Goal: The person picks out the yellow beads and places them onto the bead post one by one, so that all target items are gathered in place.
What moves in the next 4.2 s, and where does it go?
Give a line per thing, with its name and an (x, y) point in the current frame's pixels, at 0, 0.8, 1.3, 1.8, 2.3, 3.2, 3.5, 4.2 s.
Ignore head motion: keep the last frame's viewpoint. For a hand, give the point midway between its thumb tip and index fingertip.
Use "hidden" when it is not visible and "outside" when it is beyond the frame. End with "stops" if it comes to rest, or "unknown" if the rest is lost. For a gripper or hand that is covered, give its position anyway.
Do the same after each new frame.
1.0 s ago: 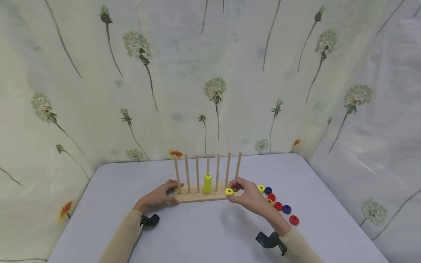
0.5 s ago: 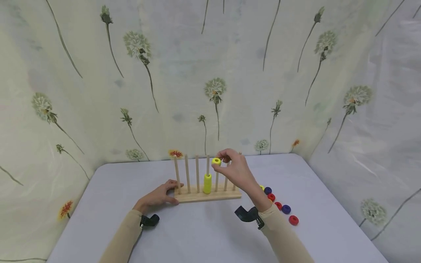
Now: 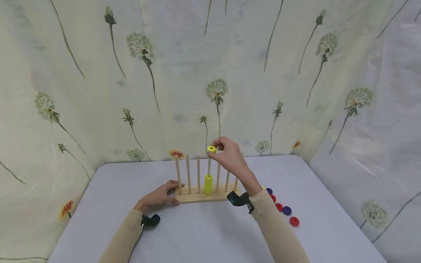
yellow bead: (211, 150) (209, 172) stops
yellow bead: hidden hidden hidden (262, 198) (262, 197) (261, 195) (261, 194) (242, 187)
right hand: (218, 149) (215, 153) (217, 150) (234, 163) (254, 202) (267, 194) (268, 192) (248, 185)

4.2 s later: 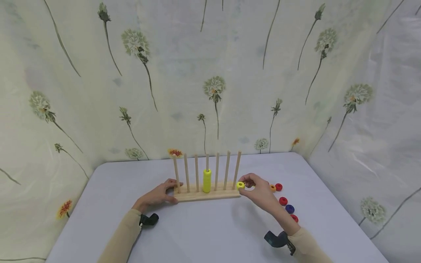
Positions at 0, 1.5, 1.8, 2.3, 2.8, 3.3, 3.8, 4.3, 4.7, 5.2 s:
yellow bead: (241, 186) (208, 149) (207, 168) stops
yellow bead: (260, 187) (260, 187) (260, 187) (260, 187) (259, 186) (259, 185) (259, 185) (259, 185) (257, 191) (239, 184)
right hand: (247, 183) (215, 150) (214, 151) (220, 161) (253, 180) (267, 186) (265, 183) (265, 184) (262, 189) (245, 182)

